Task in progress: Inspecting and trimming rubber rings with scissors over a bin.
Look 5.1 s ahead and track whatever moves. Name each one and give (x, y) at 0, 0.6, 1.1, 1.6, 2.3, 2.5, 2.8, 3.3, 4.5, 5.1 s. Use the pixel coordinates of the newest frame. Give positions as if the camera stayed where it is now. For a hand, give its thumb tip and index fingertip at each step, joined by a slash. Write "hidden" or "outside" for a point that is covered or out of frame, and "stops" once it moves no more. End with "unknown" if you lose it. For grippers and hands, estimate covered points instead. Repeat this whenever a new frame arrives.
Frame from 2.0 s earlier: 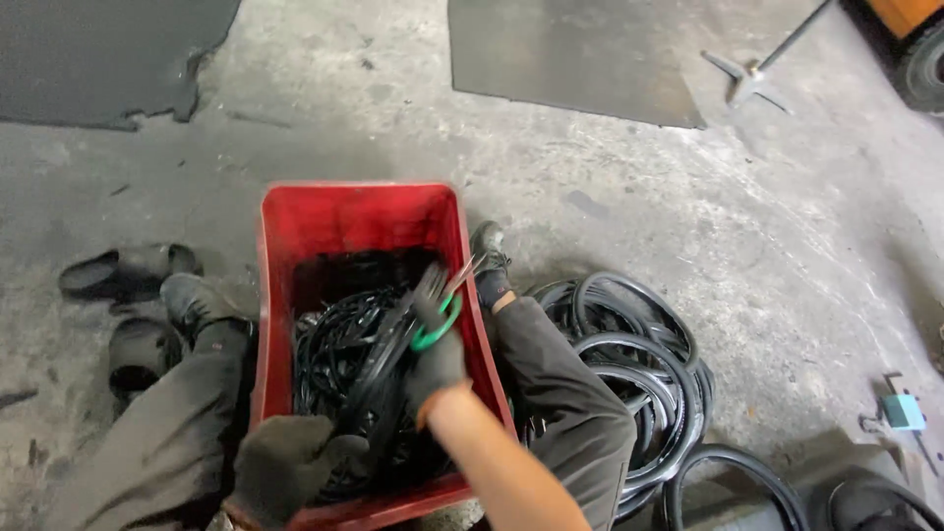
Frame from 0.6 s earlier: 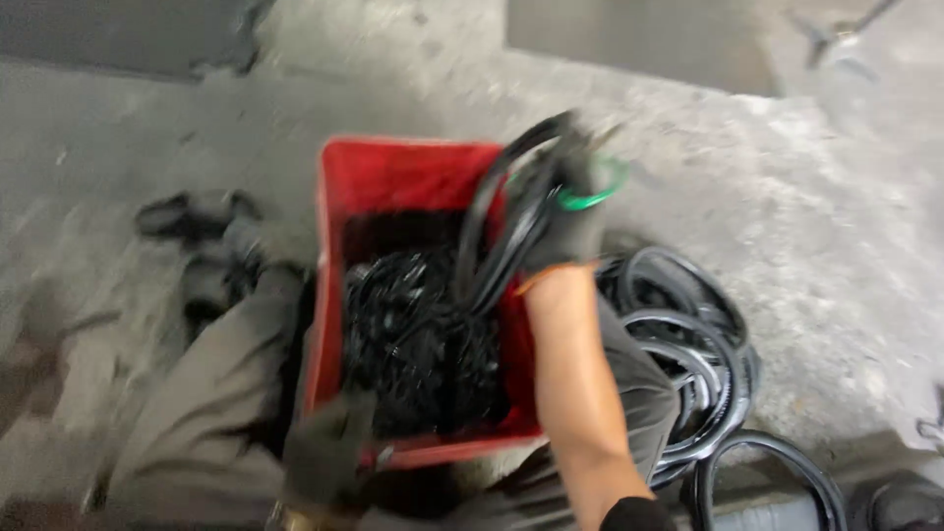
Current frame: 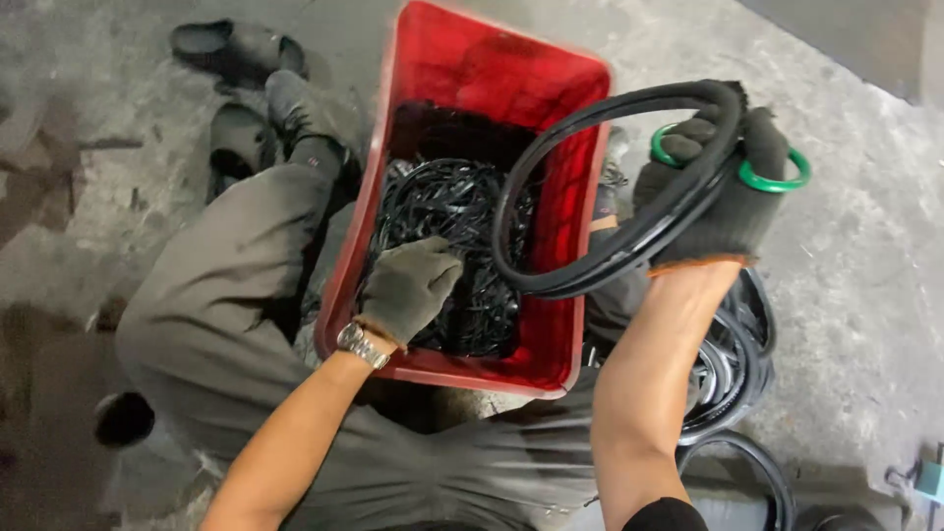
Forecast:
black rubber ring: (619, 189) (608, 196) (569, 255) (528, 257) (495, 196) (496, 194) (492, 196) (506, 176) (501, 197) (501, 207)
green-handled scissors: (733, 155) (718, 188) (669, 280) (604, 361) (570, 344) (568, 336) (561, 321) (574, 323) (545, 314) (538, 310)
left hand: (458, 271)/(447, 271) (491, 271)/(490, 303) (475, 193)/(516, 203) (483, 141)/(532, 127) (486, 188)/(529, 174) (490, 192)/(531, 185) (477, 188)/(525, 194) (486, 154)/(550, 153) (491, 170)/(537, 173) (489, 179)/(536, 185)
right hand: (769, 115)/(724, 122) (749, 191)/(696, 194) (646, 337)/(613, 290) (562, 398)/(567, 342) (539, 354)/(541, 334) (540, 340)/(541, 339) (544, 341)/(563, 329) (559, 344)/(578, 334) (535, 335)/(560, 331) (527, 329)/(550, 324)

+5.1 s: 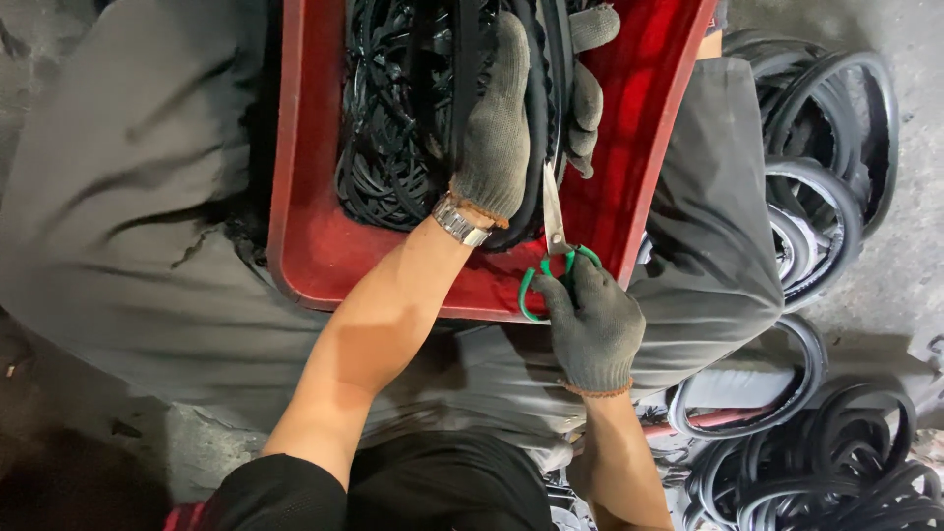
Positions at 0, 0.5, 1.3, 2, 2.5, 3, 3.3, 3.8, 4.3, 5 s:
black rubber ring: (519, 91) (518, 92) (516, 94) (516, 96) (521, 97) (513, 90) (510, 90) (513, 62) (508, 75) (461, 65)
green-handled scissors: (558, 249) (554, 243) (555, 236) (560, 227) (567, 220) (583, 240) (593, 238) (577, 251) (556, 238) (589, 173)
left hand: (503, 39)/(590, 45) (506, 49)/(582, 43) (508, 41)/(582, 73) (520, 47)/(596, 75) (534, 54)/(607, 76) (504, 27)/(595, 56) (495, 12)/(589, 51) (503, 27)/(585, 71) (485, 13)/(580, 51) outside/(511, 30)
right hand: (538, 276)/(571, 269) (536, 270)/(568, 272) (538, 263)/(570, 266) (541, 261)/(576, 260) (547, 253)/(580, 257) (569, 268)/(574, 254) (579, 270)/(575, 256) (557, 273)/(580, 248) (543, 263)/(568, 236) (560, 202)/(578, 179)

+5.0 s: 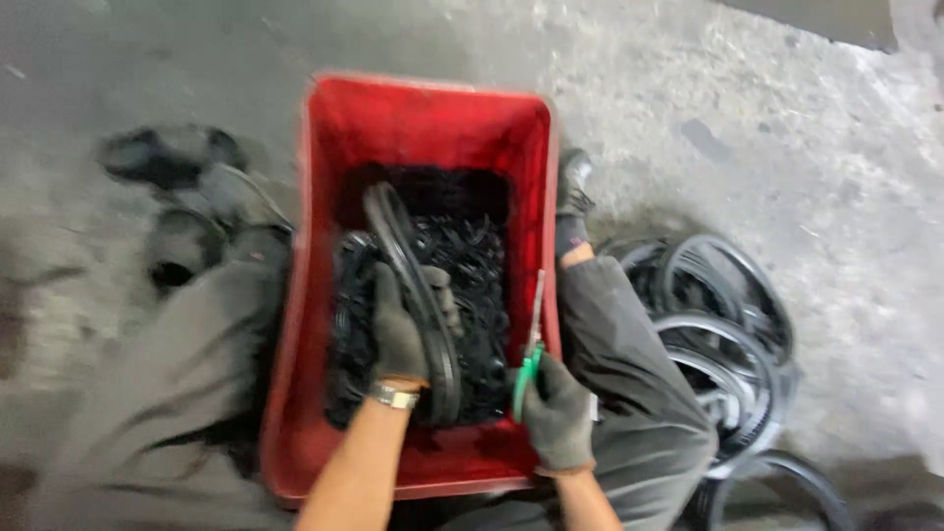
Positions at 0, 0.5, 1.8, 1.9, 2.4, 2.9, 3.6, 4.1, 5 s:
black rubber ring: (413, 302) (390, 292) (393, 320) (399, 290) (434, 279) (440, 280) (430, 284) (426, 283) (420, 286)
green-handled scissors: (531, 350) (525, 360) (500, 391) (502, 361) (512, 424) (515, 416) (503, 396) (495, 381) (500, 381)
left hand: (377, 266)/(441, 278) (345, 265)/(413, 277) (359, 286)/(431, 305) (362, 288)/(434, 313) (394, 254)/(463, 270) (421, 257)/(486, 280) (419, 254)/(487, 276) (408, 246)/(476, 270) (407, 248)/(475, 270)
right hand: (514, 376)/(524, 355) (509, 386)/(525, 371) (498, 402)/(514, 377) (494, 402)/(507, 384) (508, 456)/(525, 428) (508, 441)/(528, 431) (496, 420)/(513, 415) (486, 406)/(505, 395) (491, 402)/(511, 400)

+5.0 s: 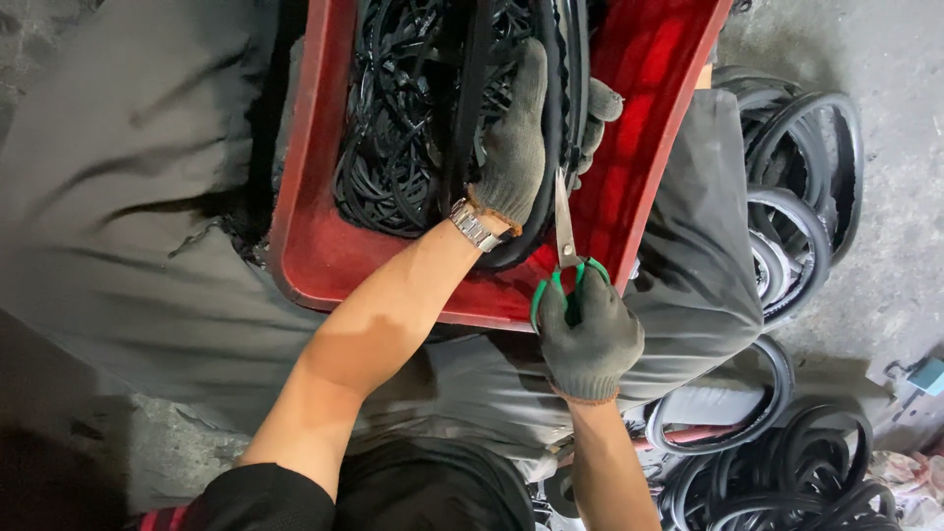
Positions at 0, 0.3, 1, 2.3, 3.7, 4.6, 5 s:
green-handled scissors: (568, 257) (568, 260) (570, 255) (577, 242) (581, 224) (599, 199) (688, 186)
left hand: (536, 34)/(608, 105) (539, 51)/(610, 113) (544, 64)/(615, 132) (542, 80)/(604, 136) (542, 91)/(603, 143) (563, 125)/(610, 180) (555, 135)/(612, 194)
right hand: (550, 277)/(574, 281) (550, 284)/(574, 286) (548, 279)/(576, 284) (558, 266)/(585, 267) (564, 250)/(597, 245) (581, 222)/(611, 203) (725, 201)/(669, 197)

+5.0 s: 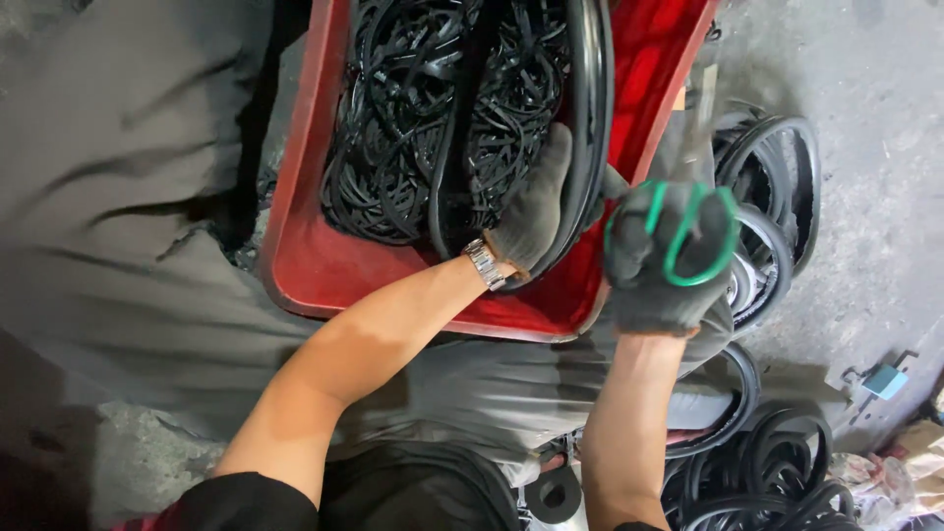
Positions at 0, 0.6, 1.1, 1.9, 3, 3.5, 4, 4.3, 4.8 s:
green-handled scissors: (684, 189) (573, 252) (579, 233) (598, 241) (564, 268) (558, 250) stops
left hand: (560, 132)/(610, 193) (560, 99)/(623, 157) (559, 120)/(600, 160) (566, 129)/(595, 173) (573, 70)/(610, 148) (560, 74)/(601, 145) (586, 66)/(637, 93) (581, 87)/(628, 102) (561, 55)/(607, 81)
right hand: (718, 204)/(667, 198) (548, 277)/(578, 277) (553, 259)/(591, 259) (580, 265)/(610, 262) (543, 290)/(564, 289) (536, 269)/(560, 266) (538, 261)/(563, 273) (537, 263)/(562, 262) (540, 271)/(561, 262)

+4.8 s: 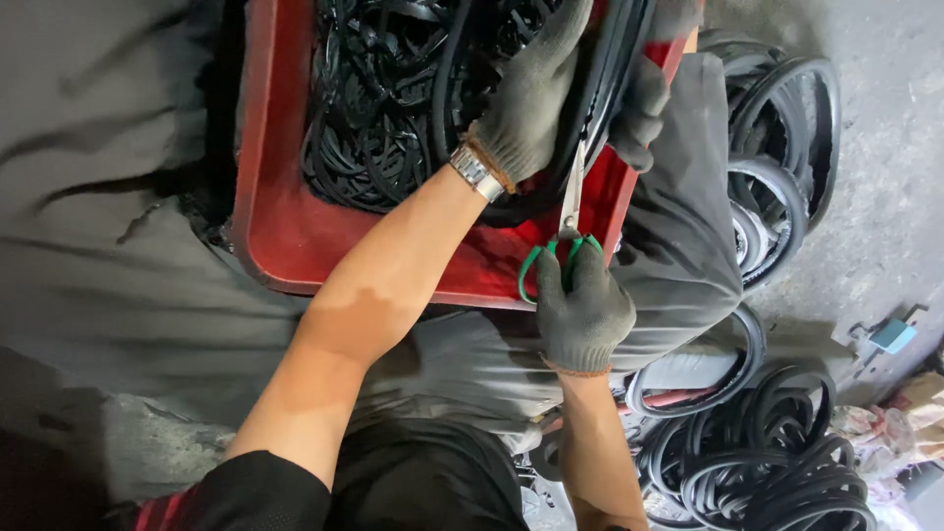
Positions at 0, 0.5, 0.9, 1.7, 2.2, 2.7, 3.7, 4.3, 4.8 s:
black rubber ring: (540, 86) (534, 78) (529, 78) (522, 77) (522, 78) (524, 77) (534, 81) stops
green-handled scissors: (568, 230) (561, 235) (560, 228) (558, 213) (560, 212) (562, 207) (574, 228) (573, 212) (581, 212)
left hand: (570, 6)/(623, 36) (552, 7)/(656, 19) (534, 8)/(635, 23) outside/(625, 25) outside/(632, 36) (538, 8)/(633, 35) (521, 11)/(655, 37) (529, 14)/(651, 41) (533, 19)/(649, 48)
right hand: (545, 251)/(568, 241) (535, 256)/(566, 260) (535, 248)/(564, 248) (533, 236)/(562, 244) (535, 235)/(567, 232) (534, 229)/(570, 230) (547, 246)/(579, 246) (546, 234)/(580, 238) (553, 237)/(586, 247)

